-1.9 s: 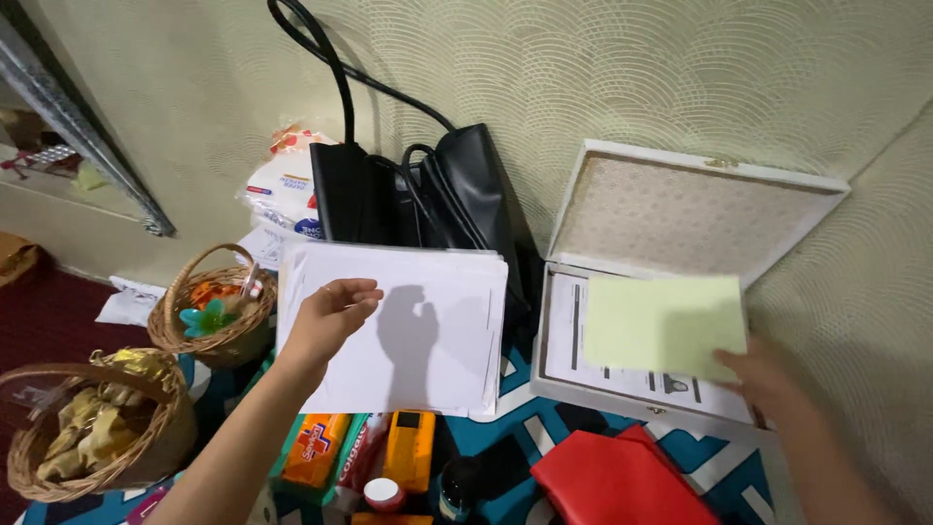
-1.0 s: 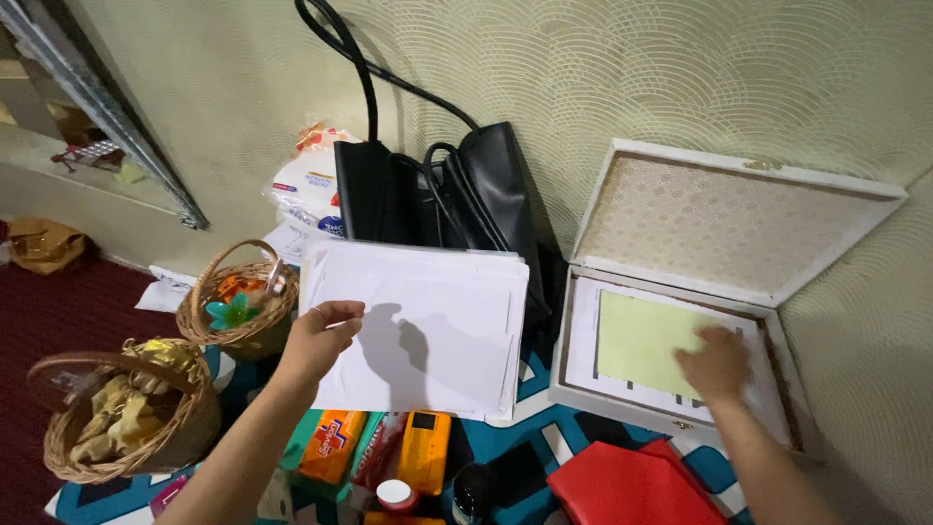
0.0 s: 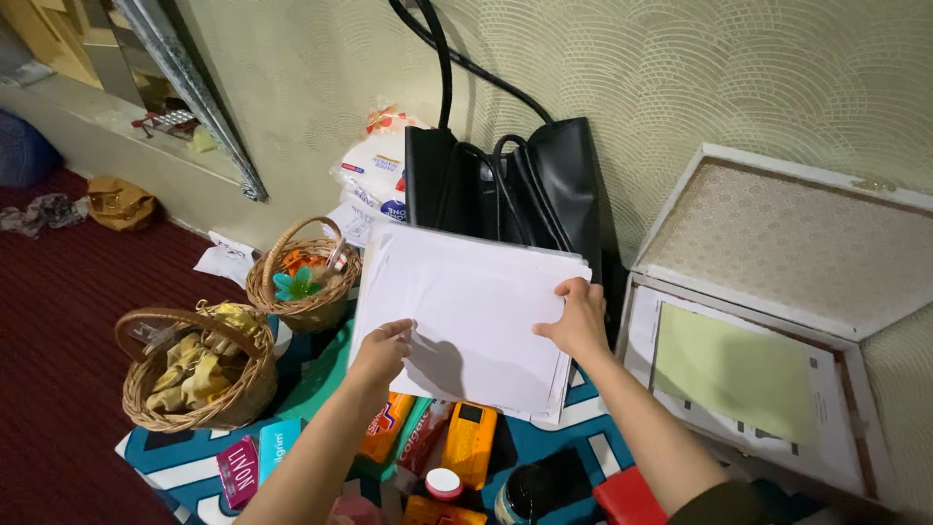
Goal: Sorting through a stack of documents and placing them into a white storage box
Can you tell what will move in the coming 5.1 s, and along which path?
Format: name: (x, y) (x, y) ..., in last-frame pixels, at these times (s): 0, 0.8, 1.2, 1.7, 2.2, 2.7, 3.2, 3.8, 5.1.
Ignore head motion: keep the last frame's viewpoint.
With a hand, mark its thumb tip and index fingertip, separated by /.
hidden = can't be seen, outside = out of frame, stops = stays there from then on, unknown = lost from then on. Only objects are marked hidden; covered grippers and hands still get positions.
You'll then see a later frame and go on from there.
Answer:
small folded white paper: (484, 327) (476, 366) (479, 352) (478, 341) (487, 332) (515, 311) (742, 328) (719, 371) (740, 378)
left hand: (409, 356)/(410, 324) (417, 347)/(414, 329) (406, 335)/(402, 324) (408, 346)/(396, 319) (425, 345)/(397, 310) (450, 310)/(447, 294) (488, 317)/(489, 307) (456, 327)/(461, 318) (439, 327)/(426, 300)
right hand: (535, 333)/(562, 294) (554, 388)/(545, 377) (537, 344)/(553, 317) (529, 356)/(551, 328) (553, 347)/(571, 326) (575, 312)/(585, 282) (785, 369)/(789, 350) (768, 400)/(811, 391) (557, 305)/(568, 290)

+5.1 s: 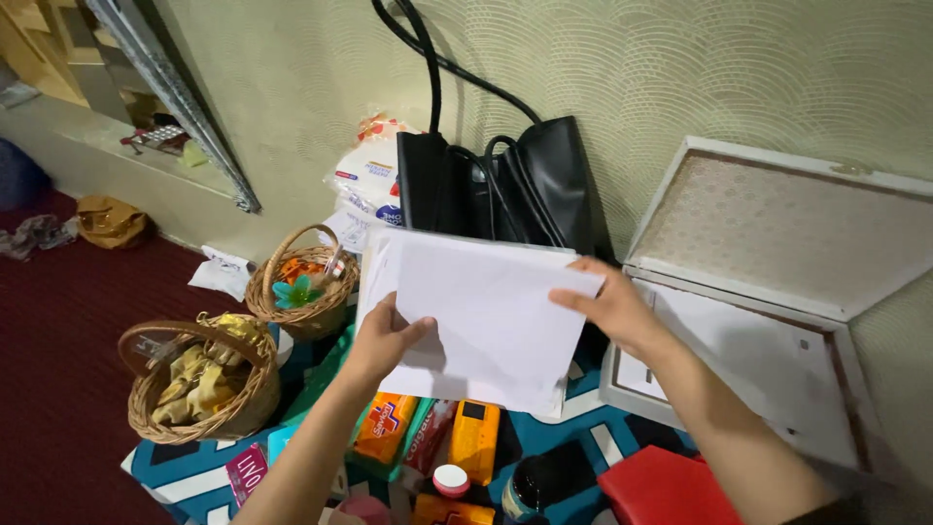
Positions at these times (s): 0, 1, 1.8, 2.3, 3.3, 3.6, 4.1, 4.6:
white sheet with faint print: (488, 321) (733, 366) (731, 370) (731, 370) (731, 370) (731, 370) (731, 370) hidden
large blank white sheet: hidden (473, 322) (473, 322) (470, 324) (460, 358) (483, 332) (687, 287) (738, 372)
left hand: (436, 323)/(422, 298) (481, 302)/(486, 300) (459, 318)/(462, 307) (403, 326)/(407, 312) (373, 329)/(382, 312) (366, 315)/(360, 307) (428, 296)/(427, 278) (432, 308)/(433, 299)
right hand: (550, 297)/(561, 281) (800, 395)/(815, 387) (637, 320)/(643, 295) (531, 309)/(536, 268) (556, 335)/(557, 327) (574, 338)/(578, 340) (779, 369)/(764, 339) (824, 419)/(840, 415)

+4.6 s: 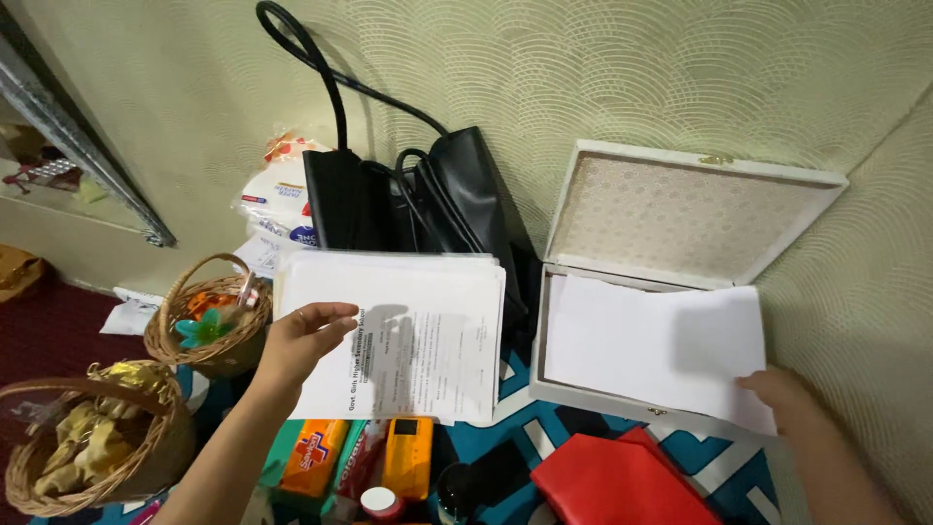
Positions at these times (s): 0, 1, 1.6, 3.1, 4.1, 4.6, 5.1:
large blank white sheet: (659, 347) (637, 342) (648, 346) (648, 346) hidden hidden hidden
printed school form with bold heading: (394, 338) (394, 338) (394, 338) (400, 296) (660, 336) (643, 342) (652, 350)
left hand: (353, 322)/(354, 314) (349, 331)/(351, 323) (331, 352)/(332, 340) (279, 322)/(267, 320) (294, 315)/(305, 308) (282, 317)/(294, 313) (272, 339)/(282, 324)
right hand: (733, 379)/(746, 374) (684, 350)/(685, 334) (538, 330)/(540, 306) (492, 332)/(496, 323) (727, 384)/(740, 375) (710, 391)/(743, 381) (439, 348)/(436, 301)

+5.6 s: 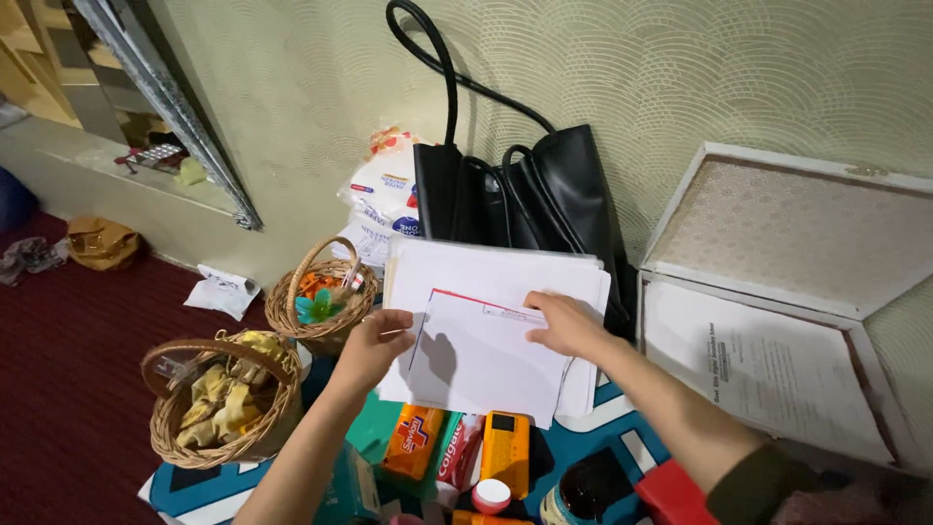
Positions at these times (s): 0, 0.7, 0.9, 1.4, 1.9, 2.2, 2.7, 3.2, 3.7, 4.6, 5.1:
bunch of white papers with red and purple edge: (488, 354) (537, 337) (539, 336) (532, 321) (544, 333) (542, 272) (505, 282) (526, 313) (495, 297) (514, 261) (735, 279)
left hand: (414, 343)/(409, 319) (447, 309)/(463, 310) (445, 309)/(459, 309) (445, 310)/(460, 310) (459, 306)/(460, 296) (388, 266)/(455, 255) (493, 286)/(486, 281) (512, 315)/(507, 286) (468, 279)/(466, 282) (512, 276)/(499, 272) (522, 325)/(512, 307)
right hand: (531, 344)/(528, 318) (583, 313)/(571, 291) (584, 306)/(576, 287) (603, 268)/(602, 266) (597, 307)/(598, 286) (596, 290)/(595, 283) (580, 286)/(590, 289) (554, 275)/(550, 253) (597, 254)/(581, 269) (566, 285)/(568, 271) (763, 333)/(774, 304)

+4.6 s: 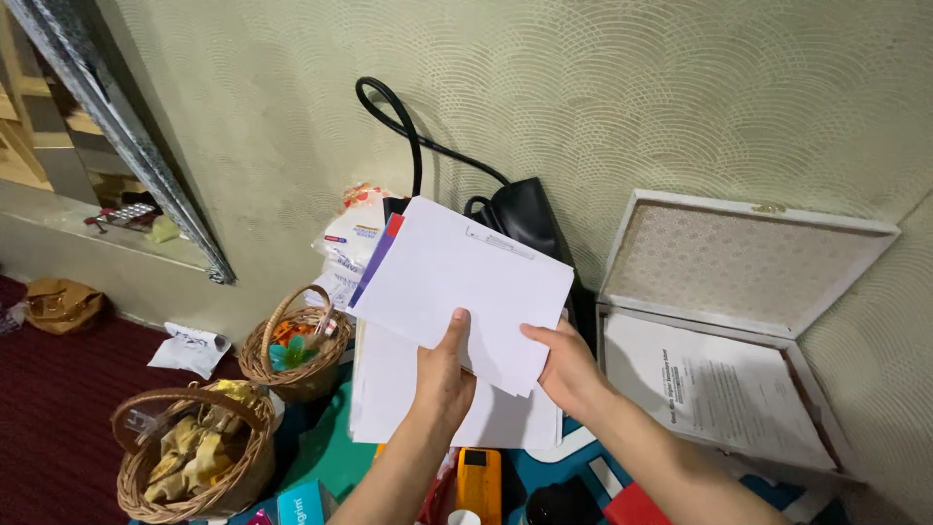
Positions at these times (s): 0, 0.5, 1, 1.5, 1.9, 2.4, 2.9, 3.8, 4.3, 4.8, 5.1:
bunch of white papers with red and purple edge: (466, 295) (671, 304) (693, 382) (687, 381) (700, 384) (714, 385) (714, 385) (714, 385) (714, 385) (714, 385) hidden
large blank white sheets: (408, 386) (408, 386) (408, 386) (408, 386) (408, 386) (408, 386) (468, 354) (498, 314) (680, 262) (753, 348) (720, 363)
left hand: (468, 309)/(459, 307) (480, 353)/(473, 339) (458, 400)/(463, 387) (430, 418)/(437, 403) (416, 418)/(422, 408) (389, 405)/(398, 395) (353, 389)/(363, 381) (392, 329)/(398, 340) (466, 319)/(461, 299) (461, 334)/(463, 324) (462, 343)/(468, 336)
right hand: (516, 315)/(520, 302) (700, 351)/(707, 324) (752, 409)/(752, 382) (705, 393)/(729, 352) (630, 416)/(624, 363) (530, 347)/(523, 316) (522, 338)/(524, 306) (614, 321)/(617, 289) (764, 313)/(768, 302) (842, 401)/(840, 392) (802, 410)/(796, 399)

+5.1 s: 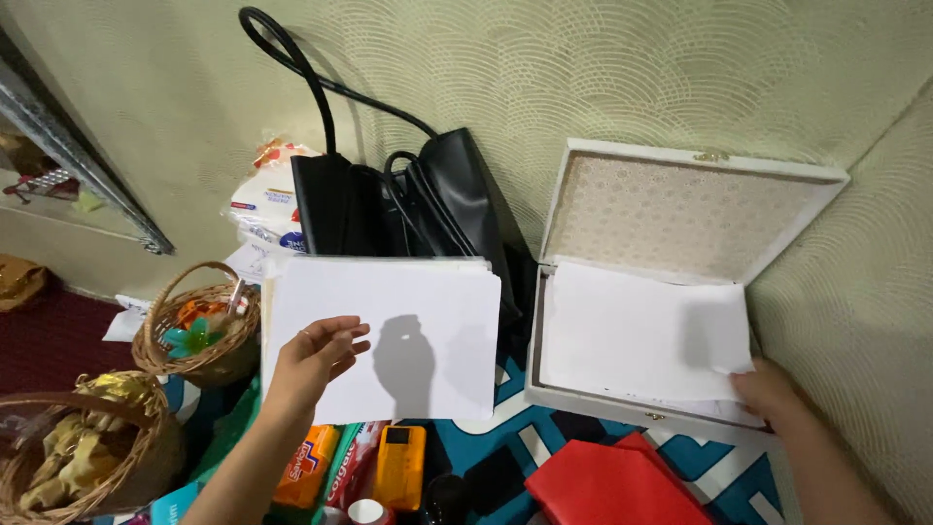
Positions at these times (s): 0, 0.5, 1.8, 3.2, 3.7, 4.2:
white form with stamp and signatures: (382, 343) (382, 343) (382, 343) (387, 365) (409, 366) (409, 331)
left hand: (347, 334)/(357, 324) (339, 346)/(350, 338) (332, 350)/(345, 342) (280, 374)/(242, 317) (290, 363)/(297, 351) (267, 347)/(280, 330)
right hand: (730, 376)/(728, 364) (718, 381)/(732, 373) (626, 405)/(598, 342) (484, 339)/(476, 331) (513, 350)/(515, 329) (547, 323)/(513, 365)

